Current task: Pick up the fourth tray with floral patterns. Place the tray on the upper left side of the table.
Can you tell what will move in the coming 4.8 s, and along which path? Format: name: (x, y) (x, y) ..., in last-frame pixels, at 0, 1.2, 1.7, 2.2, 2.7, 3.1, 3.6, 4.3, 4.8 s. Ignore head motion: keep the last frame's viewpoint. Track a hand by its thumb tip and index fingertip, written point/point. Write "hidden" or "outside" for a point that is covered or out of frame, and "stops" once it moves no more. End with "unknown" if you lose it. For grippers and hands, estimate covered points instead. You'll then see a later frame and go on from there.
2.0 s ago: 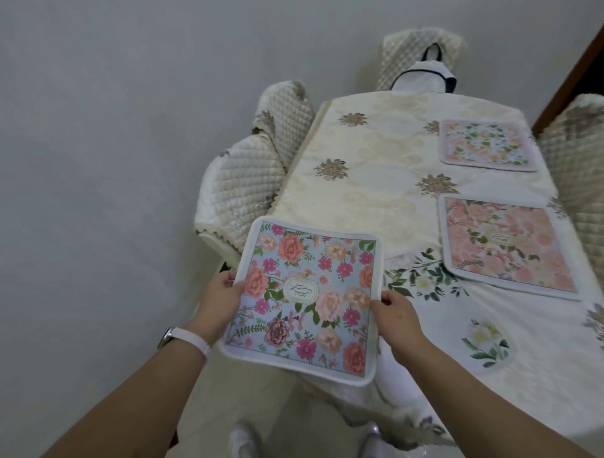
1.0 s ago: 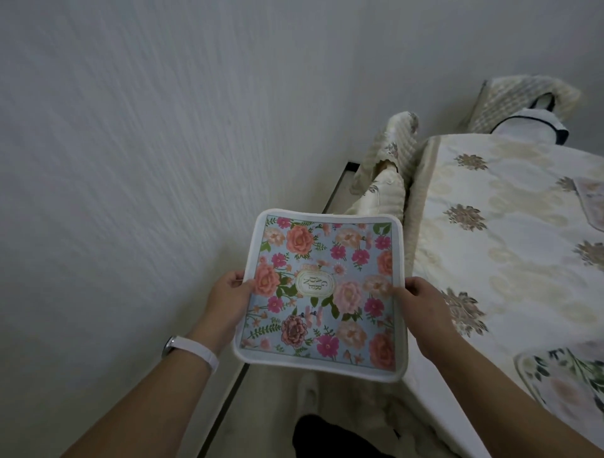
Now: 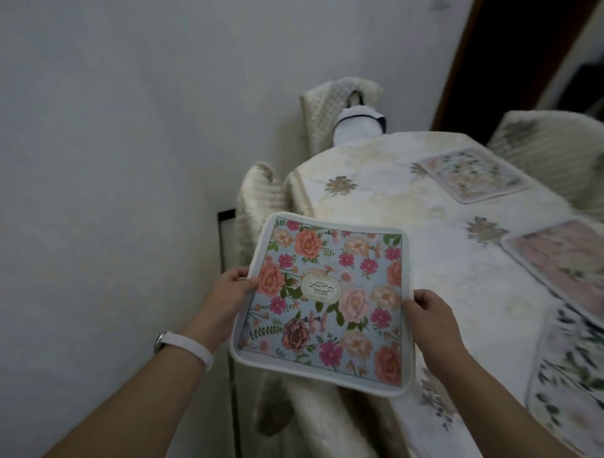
blue tray with pink and orange roses: (324, 298) (419, 299) (421, 299) (419, 316) (415, 324) (415, 326) (416, 330) (416, 325) (428, 322)
left hand: (259, 279)/(260, 280) (388, 236)/(388, 239) (398, 241)/(396, 239) (402, 263)/(401, 261) (395, 269)/(392, 270) (396, 271)/(390, 272) (396, 277)/(389, 271) (390, 296)/(407, 286) (404, 299)/(425, 301)
right hand: (404, 297)/(400, 304) (480, 353)/(471, 354) (476, 350)/(469, 352) (466, 357)/(462, 361) (461, 372)/(456, 373) (462, 375)/(456, 375) (461, 380)/(455, 385) (424, 348)/(450, 355) (423, 365)/(452, 383)

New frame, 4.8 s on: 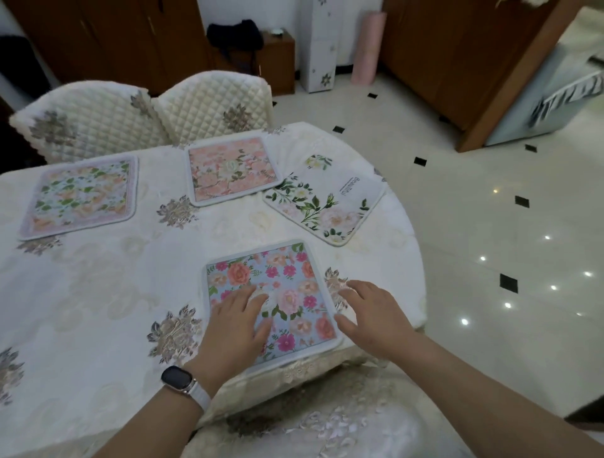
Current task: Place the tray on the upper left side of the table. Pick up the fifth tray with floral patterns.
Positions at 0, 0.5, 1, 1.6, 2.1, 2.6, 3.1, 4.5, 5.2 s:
left hand: (271, 316)/(266, 294) (436, 292)/(408, 272) (476, 224)/(446, 215) (408, 159)/(389, 162) (373, 154)/(352, 163) (360, 143)/(341, 154) (364, 154)/(349, 166) (357, 204)/(364, 225) (367, 199)/(366, 204)
right hand: (336, 314)/(339, 292) (486, 283)/(468, 265) (544, 240)/(525, 230) (445, 144)/(434, 138) (391, 130)/(379, 129) (357, 113)/(342, 116) (344, 127)/(330, 133) (301, 165)/(296, 166) (305, 162)/(303, 168)

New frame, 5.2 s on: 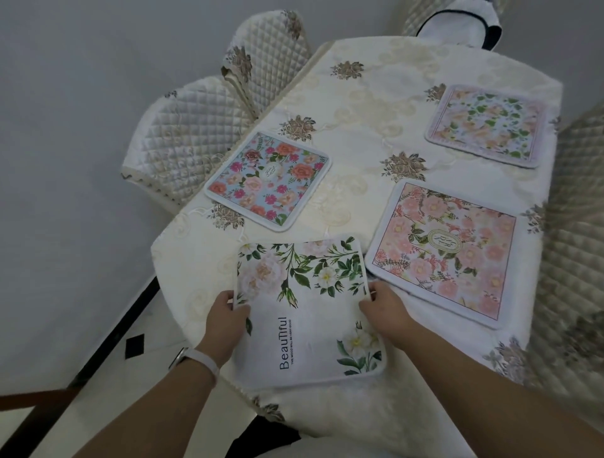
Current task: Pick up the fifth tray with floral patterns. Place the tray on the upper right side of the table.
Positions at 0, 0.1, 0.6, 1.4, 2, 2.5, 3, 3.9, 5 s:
white floral tray printed 'Beautiful': (305, 310) (298, 310) (212, 303) (12, 286) (25, 201) (85, 124) (142, 90) (224, 53) (321, 19)
left hand: (245, 307)/(242, 297) (238, 307)/(234, 298) (140, 322)/(135, 312) outside outside (23, 113)/(19, 105) (101, 69)/(102, 63) (203, 27)/(206, 21) outside
right hand: (365, 303)/(358, 294) (358, 301)/(352, 293) (268, 280)/(266, 273) (47, 261)/(50, 252) (57, 176)/(52, 170) (111, 107)/(112, 100) (157, 82)/(158, 74) (228, 54)/(232, 49) (313, 23)/(319, 20)

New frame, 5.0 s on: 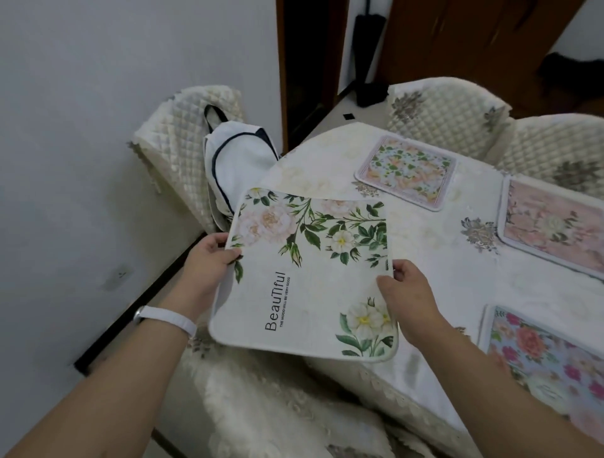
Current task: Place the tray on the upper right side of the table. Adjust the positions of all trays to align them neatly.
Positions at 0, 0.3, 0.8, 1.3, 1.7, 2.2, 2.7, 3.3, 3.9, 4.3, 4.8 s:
white floral tray printed 'Beautiful': (310, 271) (319, 263) (349, 272) (346, 276) (341, 280) (339, 298) (332, 297) (325, 286) (337, 280) (345, 281) (345, 283)
left hand: (239, 251)/(238, 242) (255, 240)/(256, 230) (290, 238)/(291, 230) (297, 237)/(298, 230) (305, 237)/(309, 231) (304, 258)/(305, 256) (286, 304)/(289, 297) (283, 284)/(294, 272) (297, 266)/(304, 258) (309, 255)/(310, 245) (301, 267)/(301, 247)
right hand: (380, 278)/(379, 268) (391, 278)/(391, 267) (417, 299)/(418, 289) (408, 308)/(408, 300) (391, 327)/(392, 318) (382, 348)/(383, 341) (353, 349)/(355, 346) (386, 322)/(400, 318) (402, 304)/(401, 300) (404, 316)/(403, 314) (404, 316)/(404, 315)

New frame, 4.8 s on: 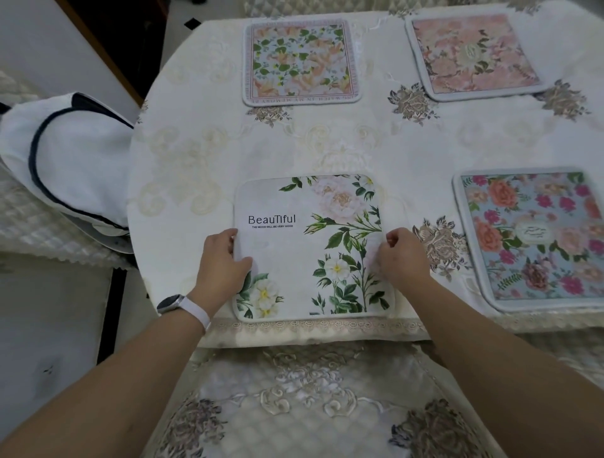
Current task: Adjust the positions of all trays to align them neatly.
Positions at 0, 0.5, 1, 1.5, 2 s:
left hand: (250, 259)/(236, 234) (267, 325)/(254, 274) (266, 323)/(253, 271) (271, 322)/(258, 268) (273, 323)/(263, 279)
right hand: (388, 244)/(386, 242) (349, 314)/(363, 261) (352, 317)/(364, 266) (356, 316)/(370, 269) (362, 306)/(372, 269)

